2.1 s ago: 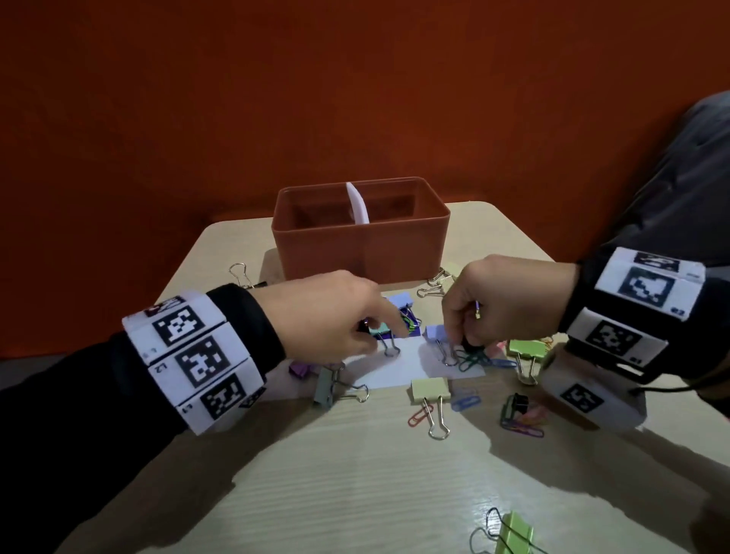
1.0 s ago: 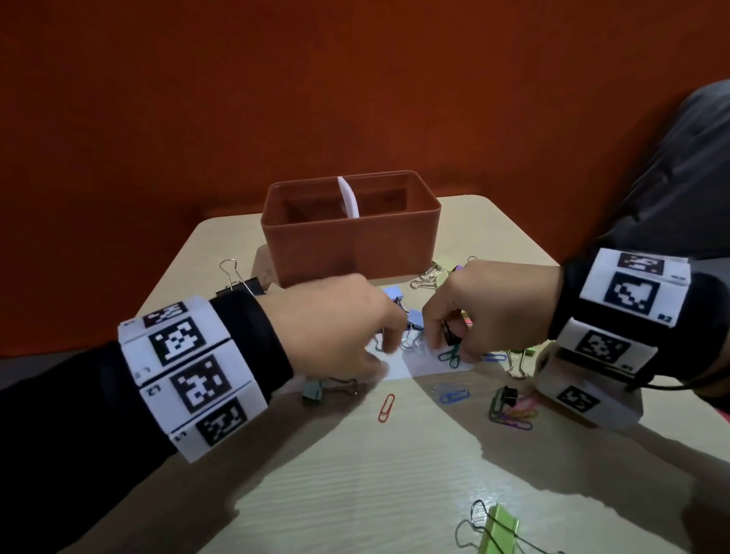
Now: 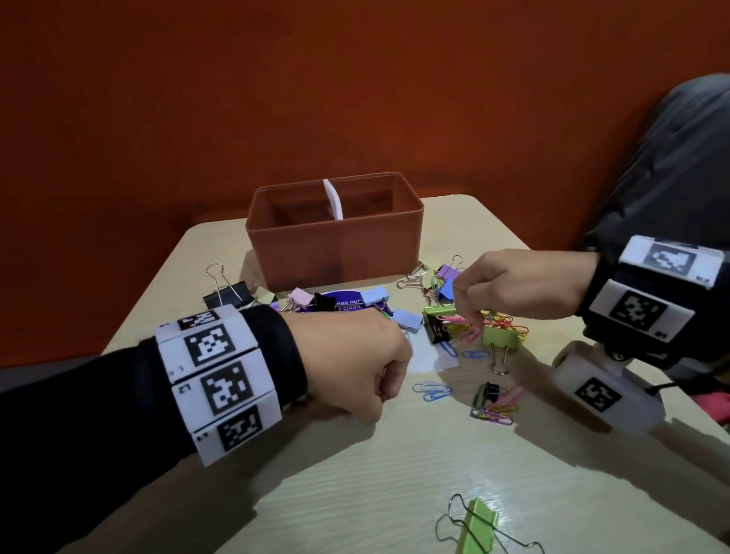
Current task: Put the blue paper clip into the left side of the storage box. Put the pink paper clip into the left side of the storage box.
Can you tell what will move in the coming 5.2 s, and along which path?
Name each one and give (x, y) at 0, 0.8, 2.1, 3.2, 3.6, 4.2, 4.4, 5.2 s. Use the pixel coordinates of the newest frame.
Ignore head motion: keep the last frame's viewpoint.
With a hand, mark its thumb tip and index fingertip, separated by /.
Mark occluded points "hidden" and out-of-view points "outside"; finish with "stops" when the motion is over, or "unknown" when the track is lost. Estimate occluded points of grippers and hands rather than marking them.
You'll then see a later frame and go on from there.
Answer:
blue paper clip: (437, 394) (437, 394) (437, 394) (437, 394) (443, 397) hidden hidden (312, 268)
pink paper clip bunch: (501, 404) (501, 404) (501, 404) (501, 404) (501, 404) (471, 400) (456, 374) (401, 281)
left hand: (383, 399)/(395, 390) (397, 351)/(399, 347) (423, 370)/(439, 369) (451, 407)/(430, 379) (448, 380)/(442, 377) (428, 369)/(408, 372) (422, 333)/(390, 353) (330, 255)/(332, 258)
right hand: (462, 303)/(473, 324) (448, 343)/(398, 338) (444, 340)/(425, 348) (468, 341)/(471, 322) (487, 337)/(483, 347) (473, 407)/(462, 396) (449, 383)/(448, 375) (408, 281)/(388, 274)

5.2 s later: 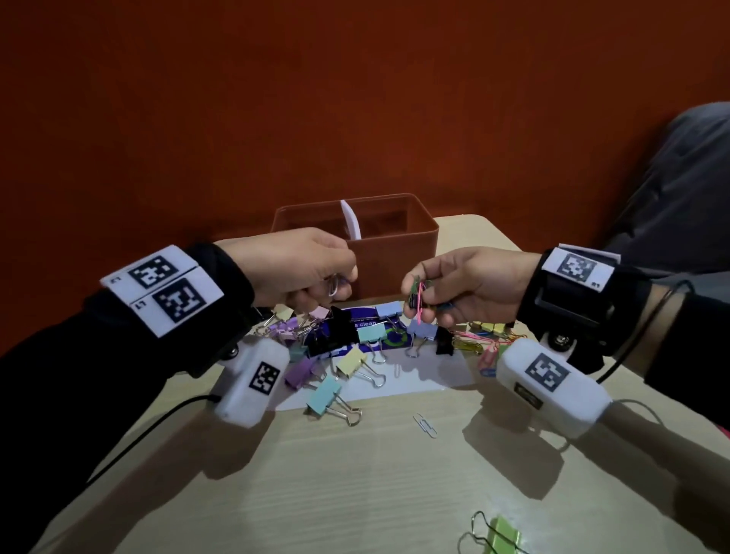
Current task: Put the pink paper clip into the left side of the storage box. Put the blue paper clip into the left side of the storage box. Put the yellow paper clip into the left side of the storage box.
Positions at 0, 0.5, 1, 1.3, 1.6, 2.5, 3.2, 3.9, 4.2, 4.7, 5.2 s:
blue paper clip: (334, 286) (312, 256) (293, 231) (305, 239) hidden hidden hidden hidden hidden hidden hidden
large lime green binder clip: (503, 537) (503, 537) (503, 537) (503, 537) (503, 537) (494, 466) (402, 330) stops
pink paper clip bunch: (419, 299) (385, 300) (345, 195) hidden hidden hidden hidden hidden hidden hidden hidden
small black binder clip: (468, 407) (468, 407) (468, 407) (468, 407) (468, 407) (468, 407) (468, 407) (461, 404) (409, 392) stops
medium black binder clip: (445, 342) (445, 342) (445, 342) (445, 342) (445, 342) (445, 342) (445, 342) (446, 344) (447, 346) (397, 365) (397, 365)
left hand: (352, 274)/(354, 277) (341, 282)/(359, 293) (301, 223)/(323, 220) (292, 230)/(310, 225) (306, 226)/(321, 219) (426, 423)/(438, 423) (428, 430)/(427, 431) (392, 303)/(403, 323) (389, 299)/(404, 321) (403, 336)/(452, 345) (392, 293)/(409, 316)
right hand: (426, 299)/(407, 292) (395, 304)/(401, 305) (363, 198)/(362, 201) (333, 212)/(327, 210) (357, 239)/(352, 229) (497, 420)/(492, 448) (447, 320)/(441, 312) (462, 416)/(449, 403) (444, 346)/(437, 332) (458, 347)/(460, 340) (443, 320)/(441, 312)

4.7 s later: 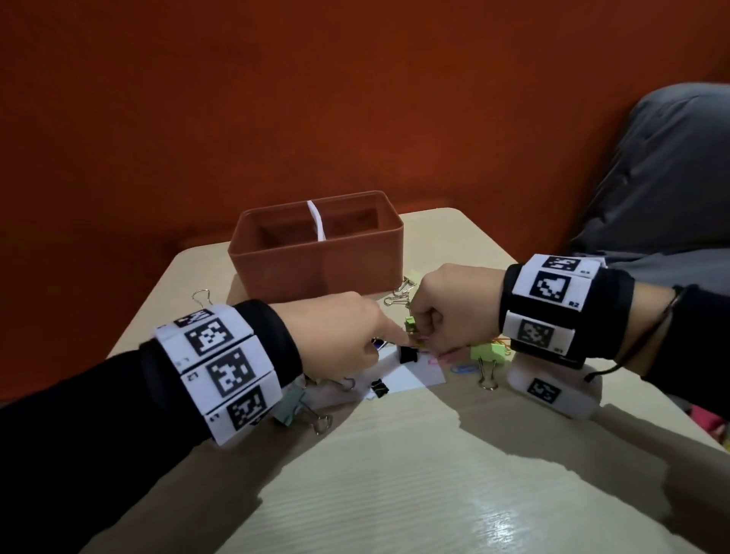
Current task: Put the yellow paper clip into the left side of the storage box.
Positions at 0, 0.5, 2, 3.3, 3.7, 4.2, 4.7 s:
large lime green binder clip: (366, 330) (364, 329) (324, 350) stops
yellow and blue paper clips: hidden hidden hidden (365, 303) (366, 269) (351, 252) (336, 259)
left hand: (370, 337)/(422, 342) (355, 294)/(374, 317) (311, 262)/(319, 225) (364, 313)/(364, 287) (357, 304)/(350, 272) (366, 287)/(360, 259) (335, 269)/(345, 270)
right hand: (428, 344)/(430, 337) (409, 318)/(407, 310) (414, 310)/(401, 287) (378, 303)/(370, 296) (364, 283)/(345, 270) (348, 274)/(365, 236) (424, 291)/(421, 273)

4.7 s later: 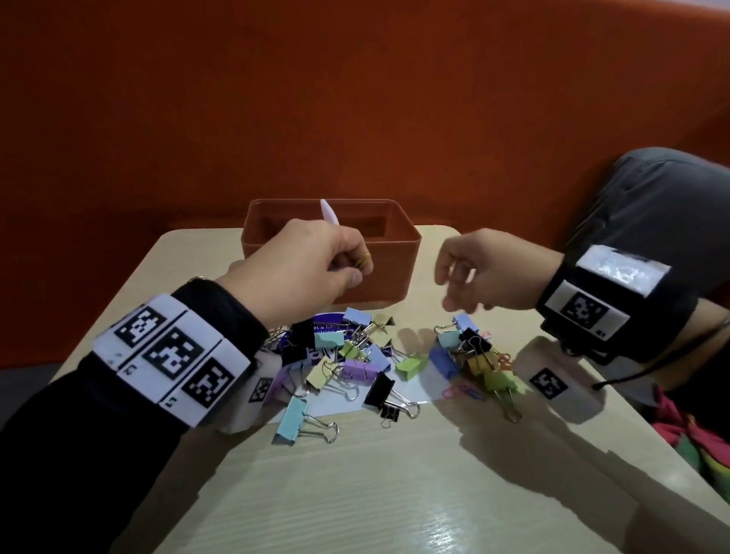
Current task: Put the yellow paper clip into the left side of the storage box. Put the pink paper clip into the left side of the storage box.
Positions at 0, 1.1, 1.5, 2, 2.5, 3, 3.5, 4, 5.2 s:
pink and yellow paper clips: hidden hidden hidden (483, 347) (394, 277) (370, 277) (368, 265) (371, 234) (288, 239)
left hand: (360, 272)/(372, 274) (264, 232)/(311, 205) (279, 228)/(314, 216) (303, 227)/(315, 225) (351, 226)/(353, 233) (371, 263)/(369, 247) (370, 256)/(362, 243) (371, 244)/(362, 237) (286, 218)/(293, 226)
right hand: (441, 304)/(439, 286) (494, 330)/(471, 335) (497, 350)/(486, 352) (485, 348)/(479, 340) (389, 283)/(394, 257) (355, 262)/(376, 231) (378, 255)/(371, 249) (377, 236)/(373, 224) (456, 374)/(443, 385)

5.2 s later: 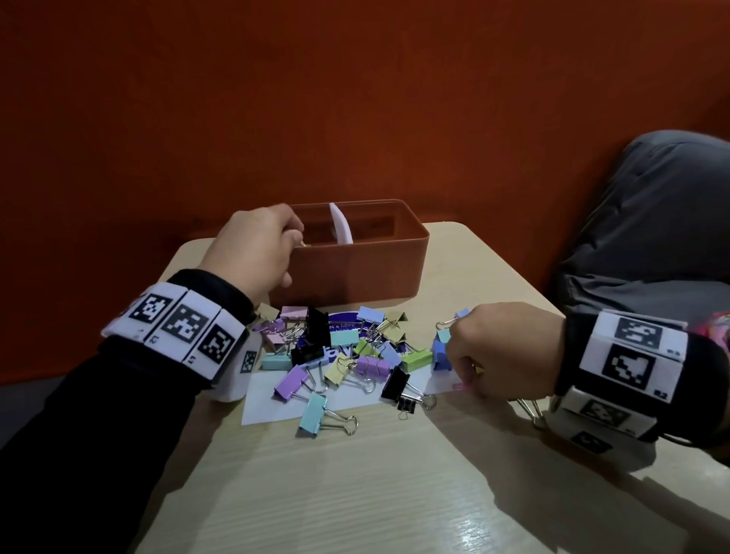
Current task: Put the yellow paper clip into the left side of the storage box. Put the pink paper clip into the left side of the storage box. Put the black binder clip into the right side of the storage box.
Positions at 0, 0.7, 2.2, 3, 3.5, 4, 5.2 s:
pink paper clip: (460, 386) (408, 284) hidden hidden hidden hidden hidden
large black binder clip: hidden hidden (466, 376) (466, 376) (466, 387) (455, 422) (439, 440)
yellow binder clip: (490, 369) (490, 369) (482, 381) (421, 410) stops
left hand: (298, 223)/(305, 231) (350, 227)/(344, 204) (277, 215)/(313, 218) (426, 316)/(429, 313) (463, 393)/(485, 378) (466, 425)/(475, 404) (448, 418)/(456, 411)
right hand: (469, 366)/(457, 378) (432, 291)/(418, 283) (486, 391)/(470, 359) (499, 351)/(479, 360) (496, 376)/(496, 366) (489, 390)/(487, 381) (463, 364)/(466, 356)

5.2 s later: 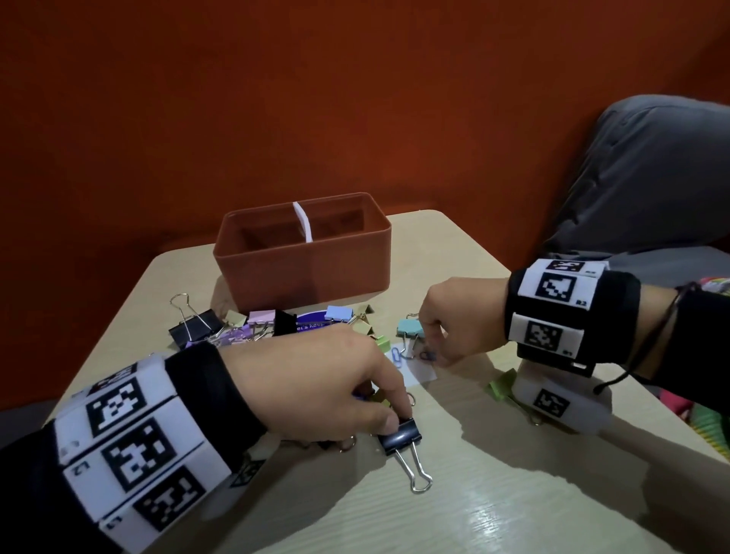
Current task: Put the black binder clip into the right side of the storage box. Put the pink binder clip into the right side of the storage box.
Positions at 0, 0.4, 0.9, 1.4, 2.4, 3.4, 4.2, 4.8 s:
left hand: (406, 415)/(417, 407) (349, 317)/(360, 318) (290, 246)/(302, 243) (277, 246)/(284, 240) (276, 247)/(283, 243) (211, 243)/(249, 242) (219, 242)/(251, 245) (219, 240)/(251, 243)
right hand: (433, 356)/(437, 347) (436, 327)/(442, 317) (387, 352)/(394, 343) (384, 365)/(381, 355) (349, 181)/(345, 199) (269, 197)/(251, 205) (436, 320)/(409, 311) (431, 340)/(403, 332)

